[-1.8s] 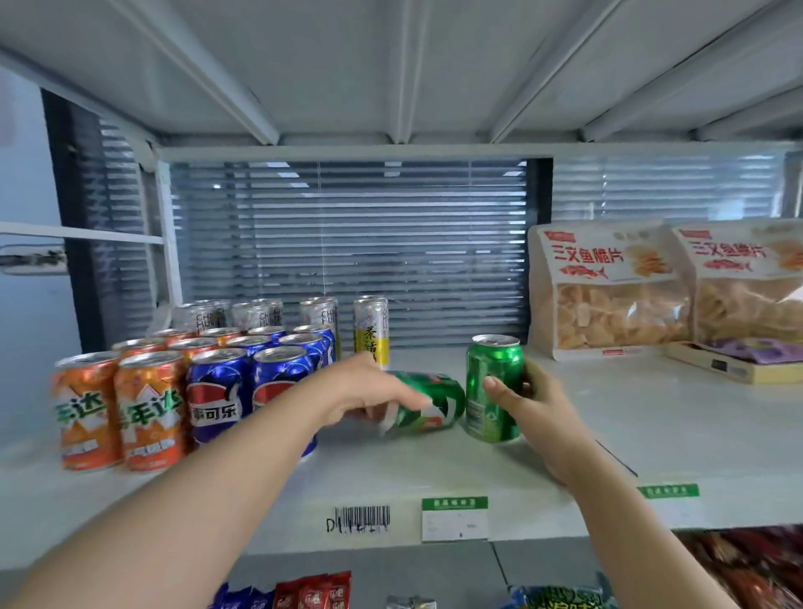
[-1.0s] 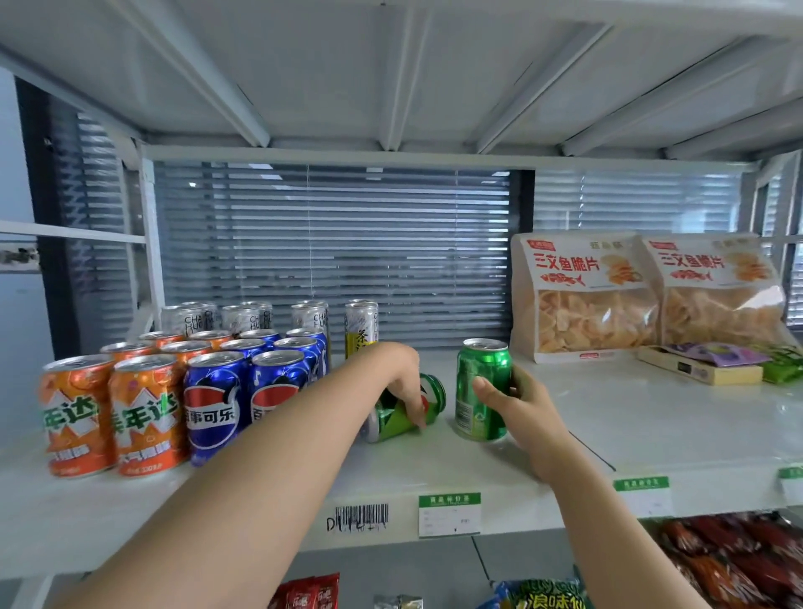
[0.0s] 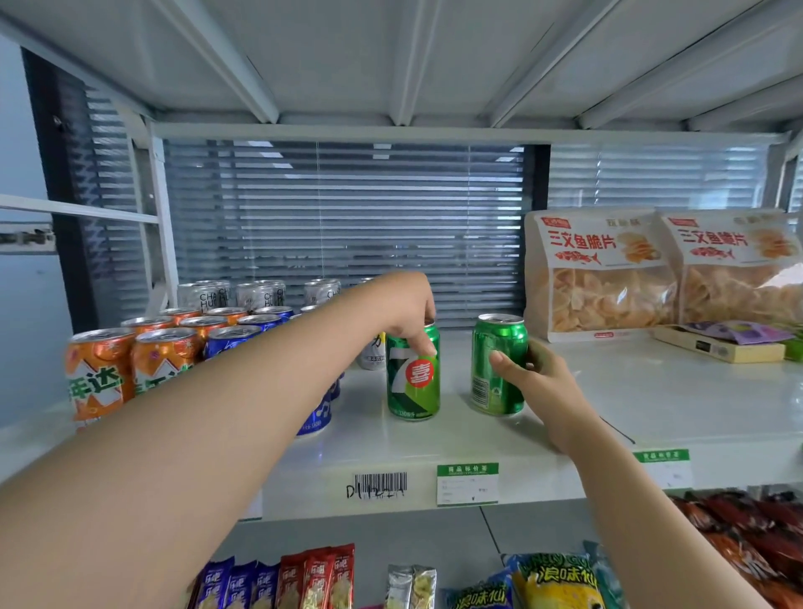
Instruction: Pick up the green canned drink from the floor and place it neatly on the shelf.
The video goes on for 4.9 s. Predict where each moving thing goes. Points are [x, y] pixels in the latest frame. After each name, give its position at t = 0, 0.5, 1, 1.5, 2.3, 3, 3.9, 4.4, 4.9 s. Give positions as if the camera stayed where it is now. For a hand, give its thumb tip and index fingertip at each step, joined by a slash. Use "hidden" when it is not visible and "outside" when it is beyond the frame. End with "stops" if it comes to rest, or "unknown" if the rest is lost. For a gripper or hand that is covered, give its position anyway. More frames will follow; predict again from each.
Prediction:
green 7UP can: [413, 373] [375, 360] [368, 347] [369, 346] [364, 345] stops
green 7UP can: [499, 364] [497, 362] [494, 361] [493, 361] [490, 361] [445, 355] [441, 350] [420, 345] [407, 341]
left hand: [440, 352]/[435, 313] [394, 343]/[384, 324] [379, 332]/[371, 317] [379, 330]/[373, 313] [374, 333]/[358, 313] [371, 324]/[363, 311] [371, 324]/[363, 313] [373, 325]/[366, 312] [369, 319]/[358, 306]
right hand: [490, 353]/[494, 343] [490, 352]/[493, 338] [488, 351]/[492, 339] [485, 354]/[490, 339] [484, 356]/[489, 339] [423, 365]/[478, 335] [415, 366]/[459, 314] [407, 367]/[430, 344] [395, 359]/[416, 335]

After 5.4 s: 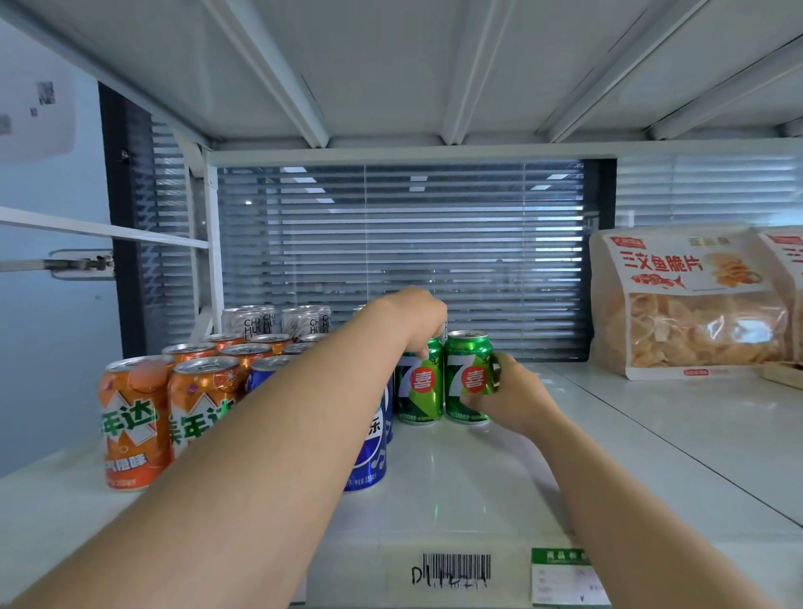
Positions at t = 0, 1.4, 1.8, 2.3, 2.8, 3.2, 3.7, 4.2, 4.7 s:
green 7UP can: [419, 380] [411, 404] stops
green 7UP can: hidden hidden outside outside outside outside outside hidden [390, 488]
green 7UP can: hidden hidden outside outside outside outside outside hidden [516, 499]
left hand: [422, 351]/[415, 337] outside outside outside outside outside outside outside [448, 458]/[423, 347]
right hand: [461, 396]/[483, 363] outside outside outside outside outside outside outside/[59, 580] [491, 404]/[483, 406]

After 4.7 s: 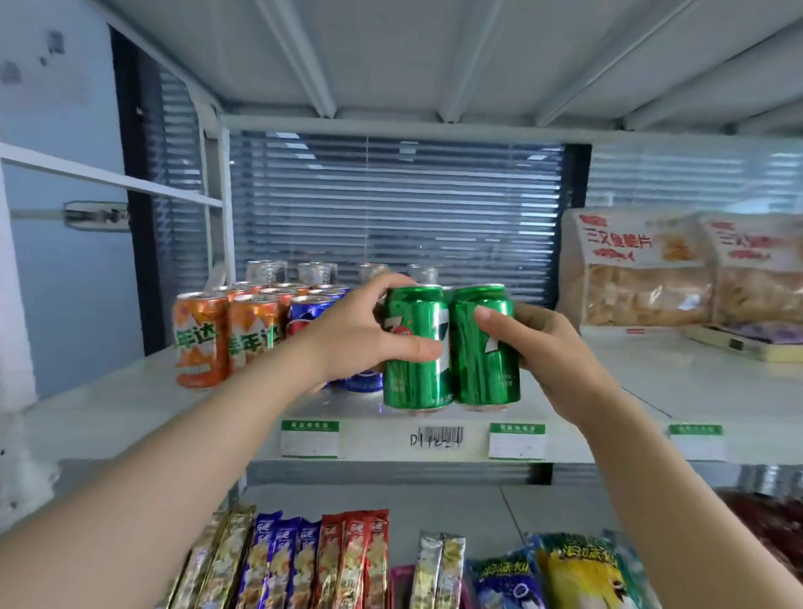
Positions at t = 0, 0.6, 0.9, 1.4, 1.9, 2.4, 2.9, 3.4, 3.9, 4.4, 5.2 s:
green 7UP can: [417, 348] [471, 357] [467, 353] [443, 341] [426, 336] [423, 337] [421, 336] stops
green 7UP can: [484, 345] [533, 355] [537, 352] [533, 352] [524, 351] [520, 349] [514, 351] [503, 345] [469, 333] stops
left hand: [445, 347]/[430, 283] [461, 371]/[473, 302] [479, 335]/[474, 312] [437, 312]/[433, 304] [418, 299]/[425, 295] [414, 295]/[420, 297] [418, 300]/[418, 299] [416, 304]/[416, 299] [414, 309]/[416, 299] [415, 305]/[415, 299] [413, 284]/[412, 265]
right hand: [474, 313]/[467, 325] [516, 346]/[513, 332] [521, 345]/[520, 328] [523, 347]/[525, 333] [520, 351]/[517, 335] [481, 366]/[538, 312] [499, 366]/[543, 313] [495, 362]/[506, 339] [458, 349]/[478, 326] [454, 347]/[481, 316] [484, 304]/[496, 294]

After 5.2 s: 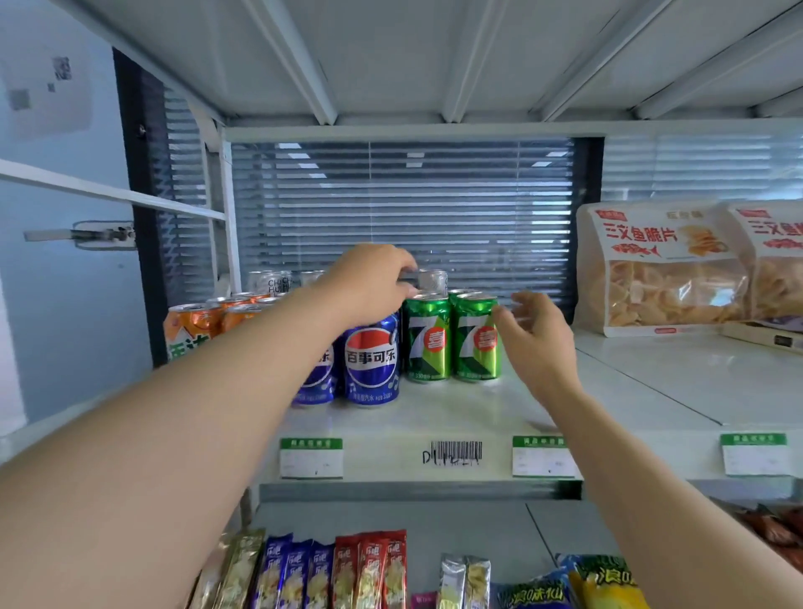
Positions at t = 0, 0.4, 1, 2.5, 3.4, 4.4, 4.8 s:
green 7UP can: hidden hidden outside outside outside [471, 355] [472, 362]
green 7UP can: hidden hidden outside outside outside [544, 345] [536, 359]
left hand: [417, 285]/[416, 266] [277, 305]/[286, 293] outside outside outside/[217, 547] [490, 371]/[477, 312] [489, 374]/[476, 323]
right hand: [496, 304]/[509, 293] [371, 291]/[356, 304] outside outside [247, 586]/[286, 531] [545, 351]/[518, 331] [531, 372]/[522, 341]

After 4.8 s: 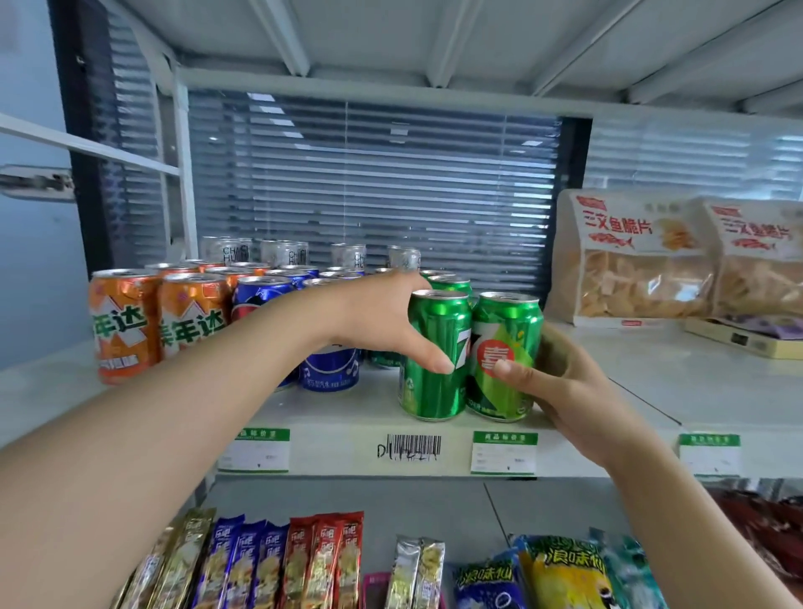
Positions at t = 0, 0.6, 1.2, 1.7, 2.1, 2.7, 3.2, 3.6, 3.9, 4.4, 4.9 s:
green 7UP can: [435, 354] [435, 350] [412, 351] [395, 350] [391, 347] [384, 344] stops
green 7UP can: [504, 355] [503, 350] [498, 352] [497, 354] [496, 354] [477, 350] [453, 343] stops
left hand: [454, 366]/[444, 310] [473, 328]/[474, 293] [432, 315]/[435, 294] [412, 316]/[438, 281] [403, 312]/[429, 282] [397, 310]/[422, 280] [399, 309]/[424, 279] stops
right hand: [497, 368]/[491, 331] [483, 376]/[497, 333] [479, 372]/[494, 335] [477, 373]/[495, 335] [477, 374]/[494, 336] [465, 383]/[488, 326] [453, 371]/[469, 332] [450, 364]/[459, 337] [447, 361]/[456, 345] [437, 363]/[470, 339] [468, 314]/[481, 320]

